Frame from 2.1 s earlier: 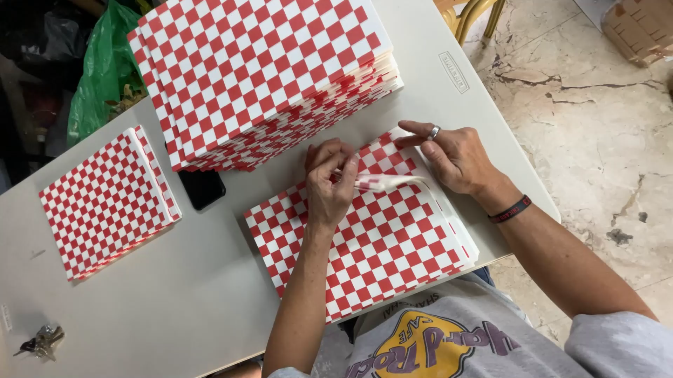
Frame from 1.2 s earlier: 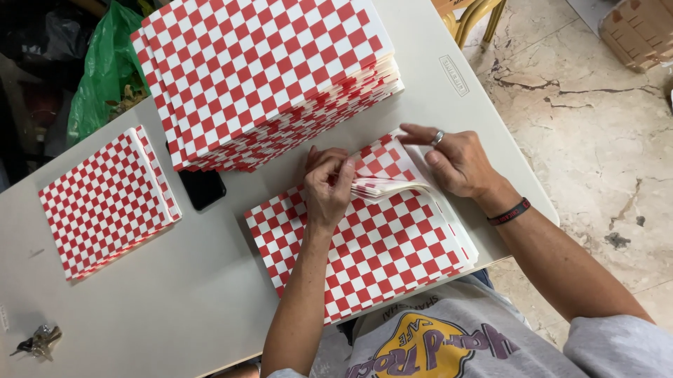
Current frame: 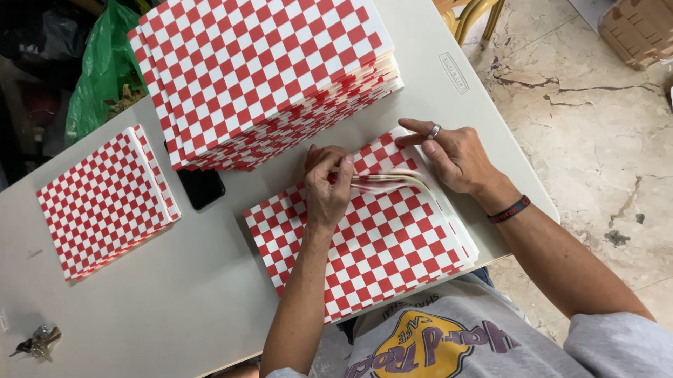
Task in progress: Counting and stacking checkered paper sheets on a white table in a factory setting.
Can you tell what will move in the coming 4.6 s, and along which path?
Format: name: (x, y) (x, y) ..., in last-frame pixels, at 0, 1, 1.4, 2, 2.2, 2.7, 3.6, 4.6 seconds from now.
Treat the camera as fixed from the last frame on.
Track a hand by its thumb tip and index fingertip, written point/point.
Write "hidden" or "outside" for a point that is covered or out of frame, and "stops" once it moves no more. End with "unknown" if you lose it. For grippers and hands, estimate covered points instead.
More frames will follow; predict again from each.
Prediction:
right hand: (428, 143)/(402, 120) (428, 145)/(402, 121) (432, 144)/(405, 119) (426, 147)/(400, 121) (429, 155)/(401, 123) (433, 151)/(405, 121) (421, 155)/(391, 128) (420, 156)/(393, 126)

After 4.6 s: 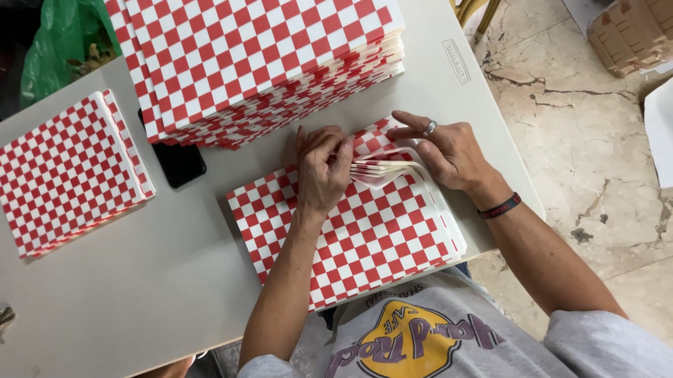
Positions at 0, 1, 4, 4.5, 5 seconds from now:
stack of red-and-white checkered paper sheets: (347, 213) (347, 213) (370, 203) stops
left hand: (351, 143)/(351, 153) (353, 140)/(351, 156) (186, 206)/(156, 188) (147, 215)/(123, 193) unknown

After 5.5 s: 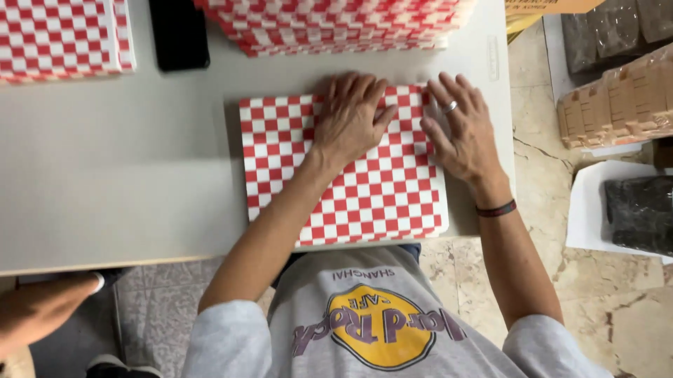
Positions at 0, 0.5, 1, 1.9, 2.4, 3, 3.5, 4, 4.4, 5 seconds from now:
left hand: (396, 112)/(384, 87) (388, 108)/(376, 116) (388, 105)/(373, 114) (384, 88)/(373, 120) (381, 91)/(371, 119) (382, 91)/(368, 122) (387, 87)/(372, 119) (382, 87)/(371, 120) (377, 84)/(370, 96) (380, 94)/(365, 118)
right hand: (425, 122)/(431, 82) (450, 116)/(440, 80) (457, 116)/(433, 85) (441, 119)/(423, 92) (441, 117)/(424, 94) (443, 118)/(423, 94) (444, 118)/(424, 94) (445, 118)/(424, 96) (453, 114)/(433, 88) (445, 118)/(428, 89)

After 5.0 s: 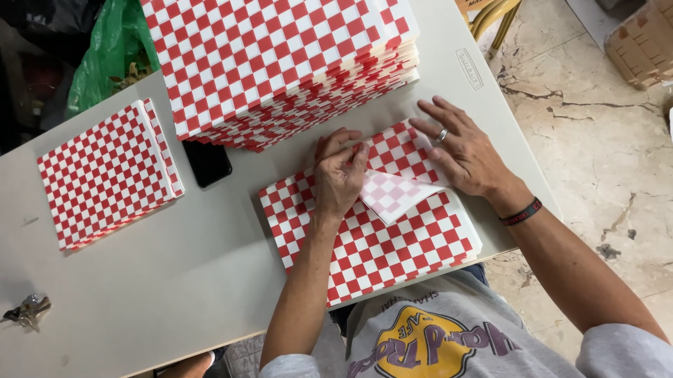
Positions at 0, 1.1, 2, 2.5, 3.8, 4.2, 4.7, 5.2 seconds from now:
left hand: (365, 148)/(362, 171) (359, 146)/(358, 154) (360, 146)/(356, 165) (362, 148)/(359, 164) (359, 149)/(359, 157) (366, 148)/(365, 174) (360, 147)/(361, 171) (369, 148)/(358, 157)
right hand: (428, 151)/(407, 128) (432, 149)/(408, 129) (435, 148)/(411, 125) (435, 148)/(409, 128) (424, 138)/(427, 149) (420, 153)/(405, 132) (428, 150)/(408, 130) (435, 144)/(412, 125)

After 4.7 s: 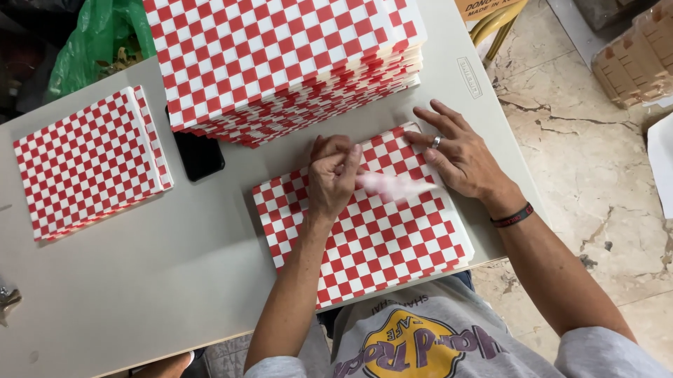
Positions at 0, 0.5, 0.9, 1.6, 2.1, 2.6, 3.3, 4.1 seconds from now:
left hand: (359, 148)/(358, 172) (369, 149)/(357, 158) (365, 149)/(359, 168) (362, 149)/(357, 161) (370, 154)/(359, 174) (359, 149)/(359, 167) (361, 152)/(359, 175) (362, 151)/(354, 169)
right hand: (427, 155)/(408, 134) (435, 149)/(412, 129) (429, 152)/(408, 130) (440, 143)/(421, 115) (431, 153)/(404, 130) (441, 148)/(414, 120) (435, 146)/(411, 119) (444, 149)/(419, 119)

